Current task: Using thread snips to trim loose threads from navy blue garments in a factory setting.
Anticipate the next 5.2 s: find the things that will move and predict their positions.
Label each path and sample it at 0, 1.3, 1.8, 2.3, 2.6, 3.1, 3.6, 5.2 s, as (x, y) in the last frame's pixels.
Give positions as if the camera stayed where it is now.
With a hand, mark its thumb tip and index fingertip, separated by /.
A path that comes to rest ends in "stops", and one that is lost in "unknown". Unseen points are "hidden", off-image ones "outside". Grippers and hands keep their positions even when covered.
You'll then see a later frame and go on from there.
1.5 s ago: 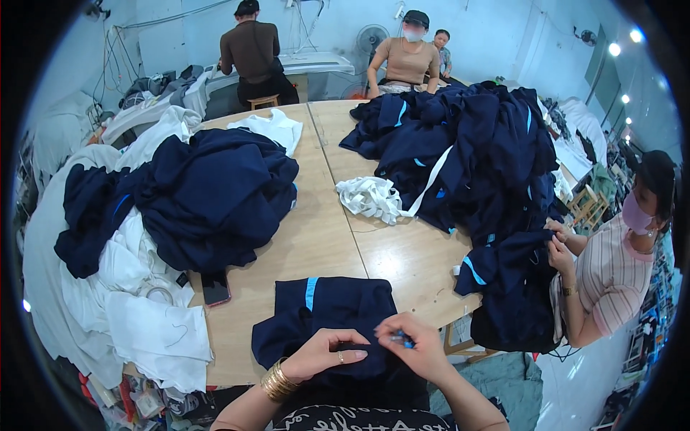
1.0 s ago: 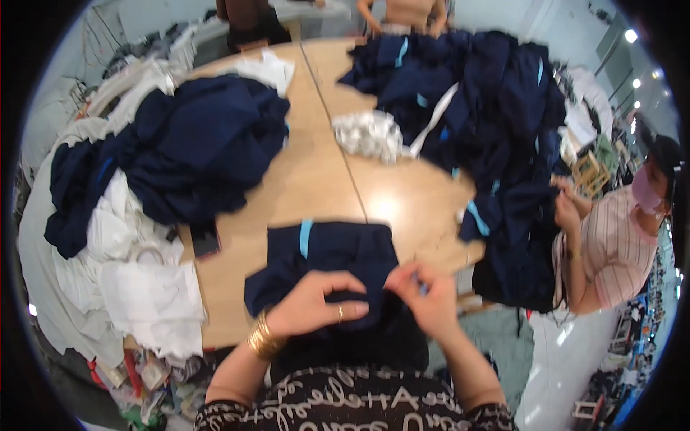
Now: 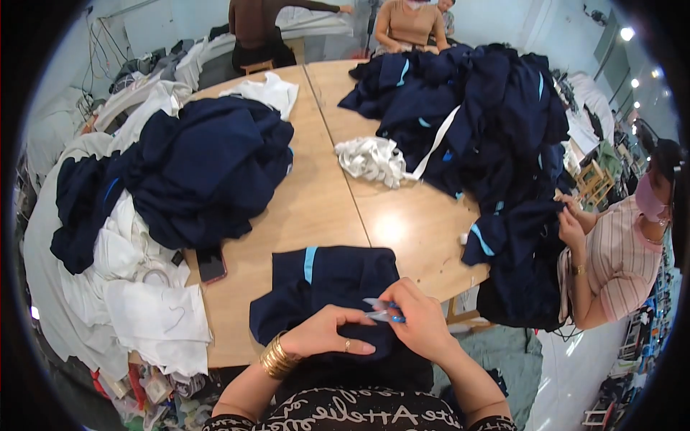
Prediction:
blue-handled thread snips: (386, 312) (436, 297) (413, 330) (411, 336) (409, 336) (406, 335) (406, 336) (427, 332)
left hand: (371, 351)/(376, 329) (369, 332)/(370, 320) (372, 333)/(372, 326) (374, 334)/(376, 326) (374, 333)/(376, 324) (373, 332)/(376, 325) (374, 327)/(369, 329) (335, 302)/(356, 311)
right hand: (392, 311)/(389, 301) (410, 304)/(410, 306) (405, 342)/(410, 318) (406, 347)/(413, 327) (405, 346)/(411, 326) (403, 345)/(408, 327) (401, 345)/(407, 329) (393, 332)/(400, 316)

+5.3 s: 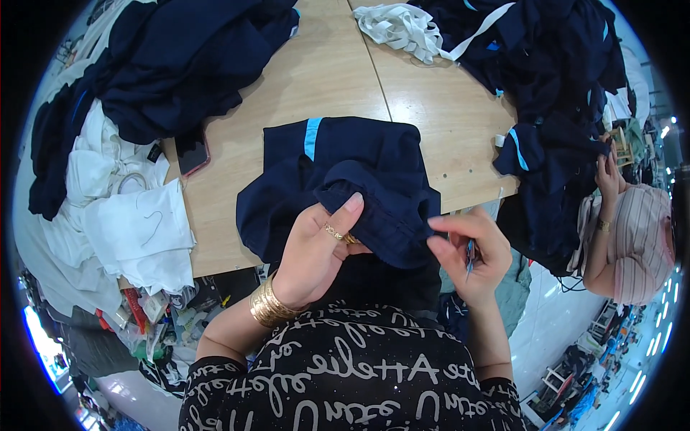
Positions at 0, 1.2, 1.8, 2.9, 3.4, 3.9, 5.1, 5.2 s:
navy garment with light blue stripe: (340, 181) (351, 188) stops
blue-handled thread snips: (470, 254) (450, 257) (453, 245) (452, 277) (469, 265) (469, 245) (455, 248) (455, 247)
left hand: (351, 197)/(378, 212) (399, 224)/(390, 210) (398, 222)/(390, 208) (399, 218)/(393, 216) (400, 214)/(397, 202) (408, 225)/(402, 204) (395, 208)/(411, 221) (396, 210)/(411, 222)
right hand: (424, 242)/(437, 221) (427, 235)/(440, 230) (432, 259)/(451, 232) (418, 254)/(430, 231) (428, 268)/(436, 257) (441, 254)/(466, 235) (439, 256)/(461, 230) (436, 255)/(459, 229)

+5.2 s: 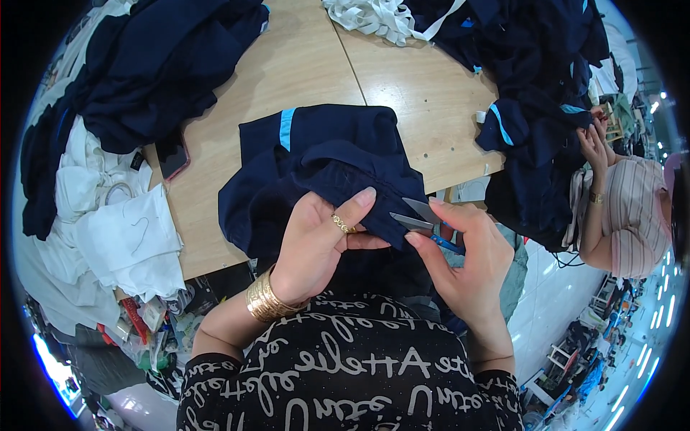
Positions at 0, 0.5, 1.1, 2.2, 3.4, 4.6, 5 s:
blue-handled thread snips: (433, 225) (442, 220) (446, 235) (426, 230) (453, 214) (443, 219) (435, 214)
left hand: (365, 190)/(386, 202) (379, 202)/(391, 200) (375, 203)/(385, 204) (371, 215)/(389, 205) (367, 198)/(390, 201) stops
right hand: (416, 235)/(436, 206) (418, 233)/(440, 193) (429, 242)/(447, 216) (419, 240)/(431, 219) (431, 218)/(462, 187) (416, 225)/(440, 190) (429, 221)/(442, 199)

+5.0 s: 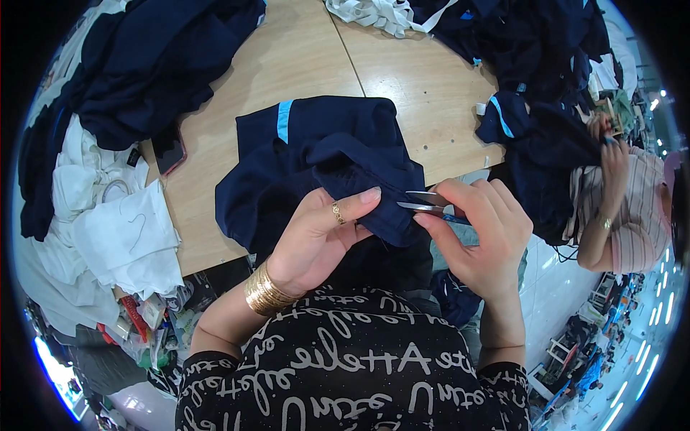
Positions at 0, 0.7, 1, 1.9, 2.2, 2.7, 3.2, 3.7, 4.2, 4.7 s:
blue-handled thread snips: (437, 206) (464, 235) (439, 234) (434, 212) (431, 212) (432, 212) (444, 207) (444, 216) (437, 235) (467, 212)
left hand: (369, 186)/(389, 192) (367, 187)/(387, 198) (371, 186)/(386, 198) (374, 187)/(392, 195) (376, 187)/(388, 195) (377, 181)/(400, 194) (376, 182)/(398, 179) (378, 184)/(400, 181) (383, 192)/(390, 193) (398, 189)/(406, 188)
right hand: (431, 213)/(443, 190) (407, 224)/(411, 194) (399, 230)/(404, 223) (422, 219)/(439, 205) (418, 220)/(436, 205) (412, 219)/(432, 205) (423, 214)/(441, 201) (424, 222)/(445, 204) (414, 198)/(422, 189) (434, 212)/(440, 199)

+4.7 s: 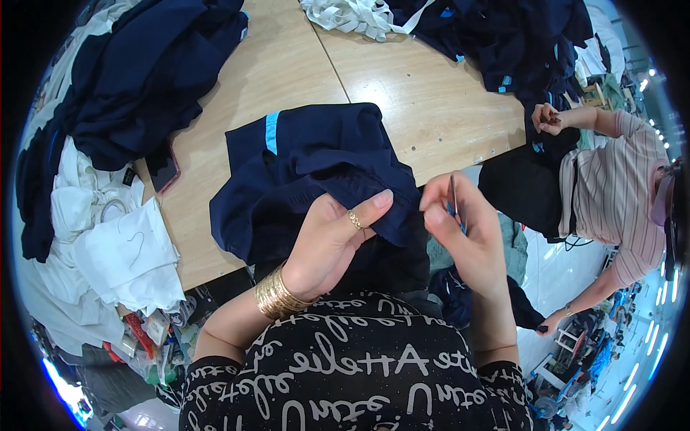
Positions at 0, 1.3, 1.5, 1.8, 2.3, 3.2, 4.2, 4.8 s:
blue-handled thread snips: (455, 210) (438, 213) (437, 215) (435, 214) (457, 229) (438, 218) (447, 216) (444, 205)
left hand: (384, 193)/(393, 191) (385, 195)/(397, 191) (384, 198)/(396, 194) (385, 196)/(396, 192) (387, 197)/(391, 207) (392, 205)/(393, 191) (389, 208)/(394, 187) (386, 209)/(381, 186)
right hand: (422, 213)/(428, 199) (418, 221)/(437, 208) (419, 222)/(438, 209) (416, 220)/(435, 207) (418, 217)/(421, 206) (425, 225)/(441, 207) (423, 222)/(441, 202) (414, 196)/(421, 180)

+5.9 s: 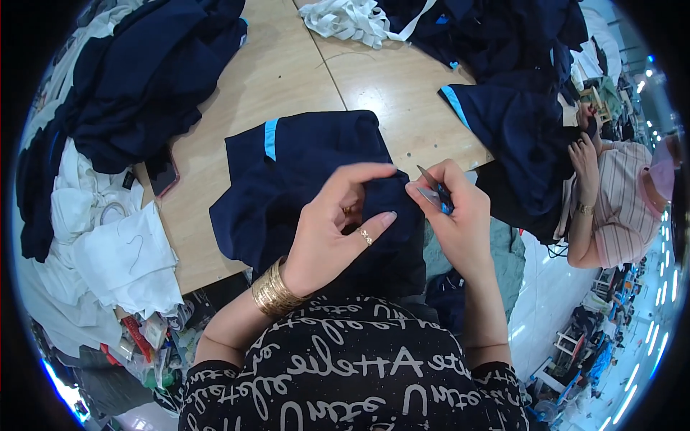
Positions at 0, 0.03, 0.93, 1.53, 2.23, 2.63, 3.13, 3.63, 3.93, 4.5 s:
blue-handled thread snips: (439, 194) (439, 192) (433, 219) (444, 246) (427, 242) (425, 214) (424, 214) (427, 216) (423, 216) (488, 247)
left hand: (388, 220)/(384, 173) (388, 218)/(386, 173) (372, 205)/(372, 150) (370, 187)/(365, 145) (363, 194)/(350, 144) (366, 198)/(354, 148) (367, 200)/(357, 149) (370, 200)/(361, 150) (371, 201)/(362, 151) (374, 208)/(360, 150)
right hand: (413, 183)/(428, 179) (416, 183)/(430, 179) (401, 211)/(403, 200) (400, 242)/(403, 211) (400, 263)/(417, 224) (408, 223)/(425, 203) (409, 223)/(426, 202) (412, 221)/(429, 203) (408, 222)/(425, 204) (431, 246)/(447, 219)

